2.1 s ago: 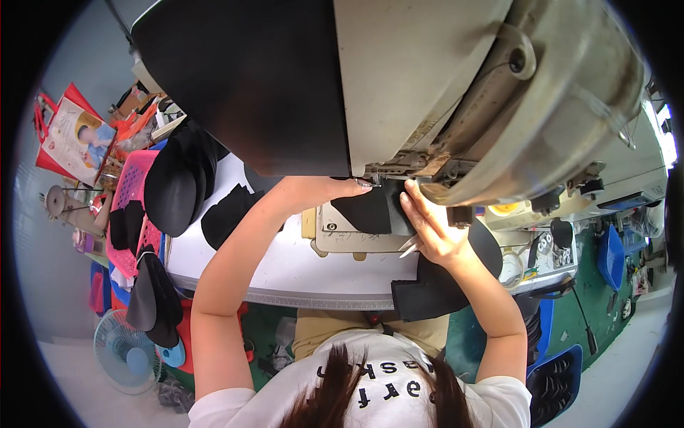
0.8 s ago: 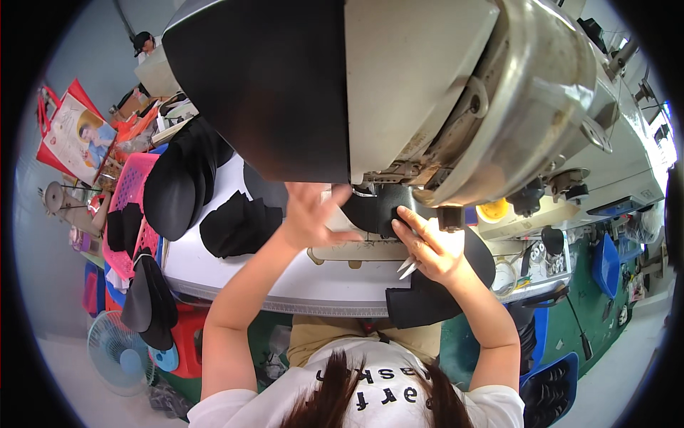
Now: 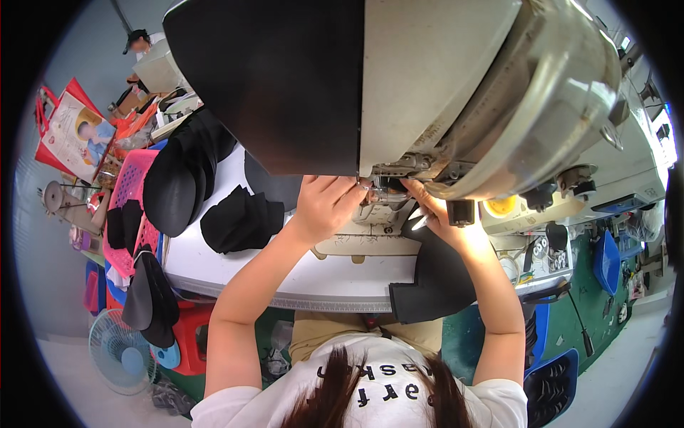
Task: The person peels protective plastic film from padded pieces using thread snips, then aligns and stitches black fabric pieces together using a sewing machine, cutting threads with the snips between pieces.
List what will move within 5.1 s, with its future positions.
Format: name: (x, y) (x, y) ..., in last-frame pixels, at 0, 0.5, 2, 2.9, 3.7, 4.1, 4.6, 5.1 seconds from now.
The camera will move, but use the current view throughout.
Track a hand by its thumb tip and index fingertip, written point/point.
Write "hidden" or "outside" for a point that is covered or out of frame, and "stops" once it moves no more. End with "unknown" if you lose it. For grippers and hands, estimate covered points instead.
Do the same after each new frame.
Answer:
metal thread snips: (419, 219) (462, 223) (454, 215) hidden hidden (405, 255) (412, 227) (395, 276)
large curved black fabric piece: (395, 187) (418, 183) (136, 69) stops
large curved black fabric piece: (440, 276) (440, 276) (430, 261) (425, 237) (424, 236) (407, 196) (395, 191) (421, 211)
small black fabric piece: hidden hidden (236, 210) (351, 219) (358, 214) (365, 206) (375, 193) (363, 192)
left hand: (364, 189)/(364, 183) (336, 143)/(341, 141) (228, 200)/(219, 191) (369, 185)/(370, 171) (365, 188)/(364, 170) (367, 226)/(366, 216) (364, 204)/(367, 195) (341, 200)/(360, 181)
right hand: (424, 203)/(400, 183) (457, 216)/(456, 206) (439, 207)/(439, 194) (458, 169)/(436, 165) (409, 203)/(415, 174) (406, 220)/(400, 207) (420, 207)/(400, 185) (391, 258)/(380, 235)

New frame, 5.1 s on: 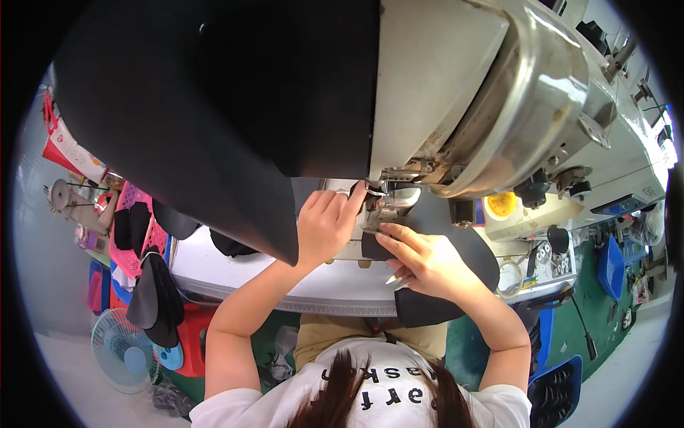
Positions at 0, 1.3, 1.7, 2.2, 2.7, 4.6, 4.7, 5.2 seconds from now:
metal thread snips: (401, 279) (409, 252) (408, 254) (414, 256) (425, 267) (436, 230) (435, 231) (443, 230)
large curved black fabric piece: (425, 216) (400, 218) (396, 216) (401, 213) (406, 206) (117, 96) (172, 92) (157, 166)
large curved black fabric piece: (433, 307) (433, 307) (433, 307) (433, 307) (433, 307) (433, 307) (433, 307) (447, 295)
small black fabric piece: (370, 198) (366, 217) (365, 215) (367, 211) (369, 203) hidden hidden hidden
left hand: (348, 205)/(367, 187) (371, 190)/(365, 178) (368, 189)/(360, 179) (362, 185)/(358, 173) (366, 218)/(369, 222) unknown
right hand: (397, 263)/(386, 239) (415, 238)/(404, 208) (411, 239)/(401, 204) (420, 238)/(405, 205) (422, 246)/(407, 224) (445, 225)/(447, 216) (446, 229)/(446, 217) (446, 231)/(448, 224)

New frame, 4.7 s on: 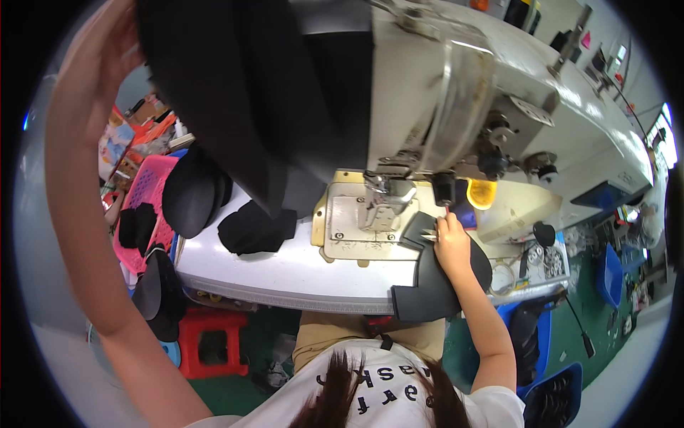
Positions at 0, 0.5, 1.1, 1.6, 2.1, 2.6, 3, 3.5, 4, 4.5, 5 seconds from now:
metal thread snips: (430, 235) (438, 234) (545, 318) (439, 218) hidden hidden hidden hidden (398, 249) (408, 258) (406, 223)
large curved black fabric piece: (208, 91) (180, 144) stops
large curved black fabric piece: (434, 280) (438, 280) (480, 302) (445, 244) (420, 228) (424, 208) (422, 231) (420, 223) (399, 188) (401, 183) (392, 171)
small black fabric piece: hidden hidden hidden (256, 232) (242, 240) (355, 227) (356, 225) (356, 220) (371, 214) (366, 199) (379, 196)
left hand: outside (415, 260)/(424, 229) (422, 268)/(428, 248) (254, 212)/(248, 199) (249, 195)/(247, 188) (379, 204)/(369, 189) (377, 200)/(377, 186) (379, 195)/(378, 185) (376, 236)/(368, 208) (369, 224)/(373, 217) (368, 202)/(373, 194)
right hand: (440, 233)/(440, 222) (441, 235)/(442, 229) (531, 289)/(539, 287) (434, 218)/(429, 205) (419, 208)/(417, 201) (451, 187)/(443, 184) (447, 193)/(423, 188) (436, 199)/(415, 190) (396, 232)/(393, 206) (412, 236)/(400, 217) (415, 213)/(403, 193)

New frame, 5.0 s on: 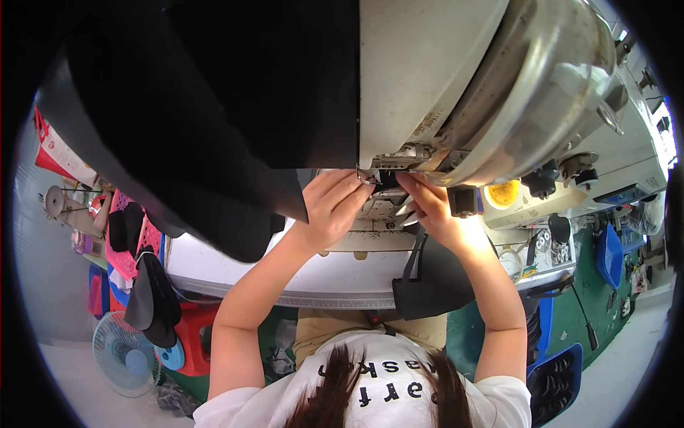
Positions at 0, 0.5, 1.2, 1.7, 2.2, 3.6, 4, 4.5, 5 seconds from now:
metal thread snips: (407, 213) (404, 271) (408, 209) (409, 247) (409, 248) (414, 253) (425, 256) (427, 219) (433, 221)
large curved black fabric piece: (393, 181) (420, 205) (399, 212) (395, 208) (395, 207) (397, 199) (400, 195) (395, 181) (419, 180)
small black fabric piece: (375, 184) (350, 185) (367, 205) (361, 208) (362, 206) (367, 199) (360, 187) hidden hidden
left hand: (363, 192)/(368, 184) (331, 205)/(350, 187) (368, 202)/(364, 188) (368, 185)/(359, 166) (375, 182)/(362, 161) (361, 182)/(349, 155) (362, 211)/(368, 214) (362, 188)/(366, 183) (322, 154)/(328, 138)
right hand: (418, 201)/(402, 179) (414, 256)/(393, 236) (405, 208)/(400, 186) (414, 228)/(406, 206) (413, 233)/(408, 210) (417, 234)/(401, 205) (417, 232)/(403, 212) (424, 199)/(404, 181) (466, 199)/(459, 185)

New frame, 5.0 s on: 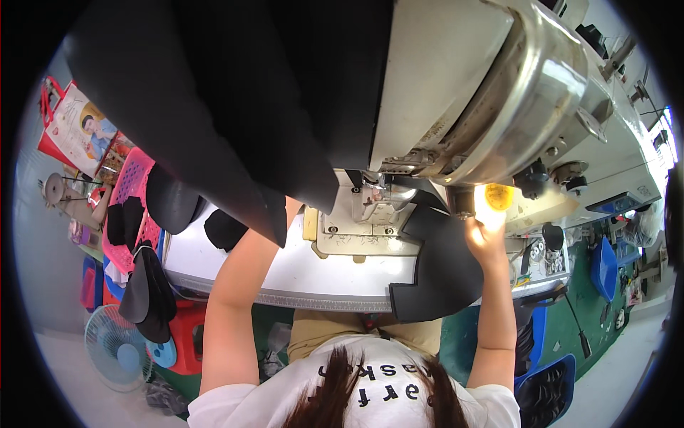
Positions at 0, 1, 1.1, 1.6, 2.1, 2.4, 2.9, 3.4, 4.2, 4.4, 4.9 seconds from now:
metal thread snips: (431, 227) (439, 230) (437, 231) (444, 242) (513, 286) (570, 325) (482, 232) (445, 204) hidden hidden hidden
large curved black fabric piece: (419, 187) (150, 71) (154, 75) (129, 170) stops
large curved black fabric piece: (442, 267) (442, 267) (442, 267) (431, 277) (435, 275) (489, 334) (429, 270) (417, 249) (423, 237) stops
small black fabric piece: hidden (243, 221) (243, 221) (243, 221) (243, 221) (243, 221) (253, 219) (298, 241) (352, 218) stops
right hand: (463, 207)/(457, 193) (441, 227)/(445, 211) (441, 227)/(445, 214) (444, 240)/(447, 231) (471, 281)/(464, 269) (553, 301)/(561, 286) (463, 222)/(459, 212) (434, 207)/(419, 190) (460, 177)/(431, 175) (460, 187)/(434, 179) (424, 206)/(425, 176)

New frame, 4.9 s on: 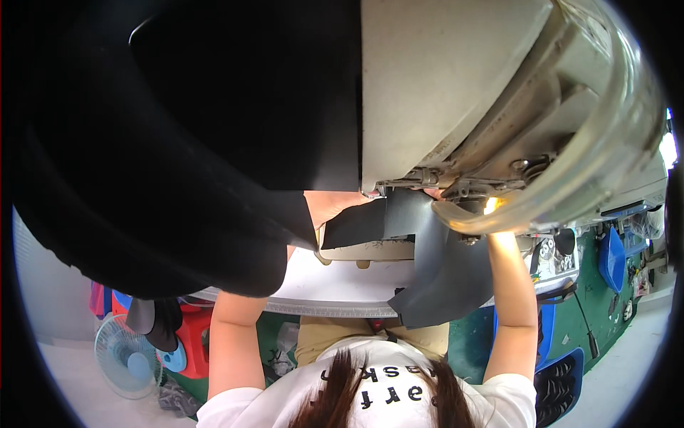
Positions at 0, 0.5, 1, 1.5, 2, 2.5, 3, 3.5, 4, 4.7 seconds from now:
metal thread snips: hidden (428, 252) (414, 262) (416, 228) (388, 283) (408, 228) (409, 249) (409, 258) (420, 267) (401, 259)
large curved black fabric piece: (430, 244) (401, 209) (406, 202) (398, 194) (428, 219) (400, 228) (398, 219) (398, 216) (400, 220) (394, 218)
small black fabric piece: (355, 225) (368, 212) (369, 208) (382, 196) (352, 193) (344, 212) (366, 220) (364, 222) (362, 236) (362, 218)
left hand: (379, 192)/(377, 173) (375, 229)/(366, 192) (365, 228)/(372, 223) (365, 204)/(372, 195) (333, 211)/(351, 198) (330, 220)/(333, 214) (369, 196)/(361, 178) (369, 196)/(358, 182) (372, 210)/(366, 193) (367, 190)/(361, 179)
right hand: (429, 209)/(430, 175) (401, 251)/(408, 202) (418, 235)/(406, 217) (433, 216)/(407, 190) (393, 269)/(387, 251) (418, 218)/(404, 203) (414, 232)/(401, 204) (418, 239)/(405, 209) (415, 240)/(408, 224) (404, 237)/(397, 214)

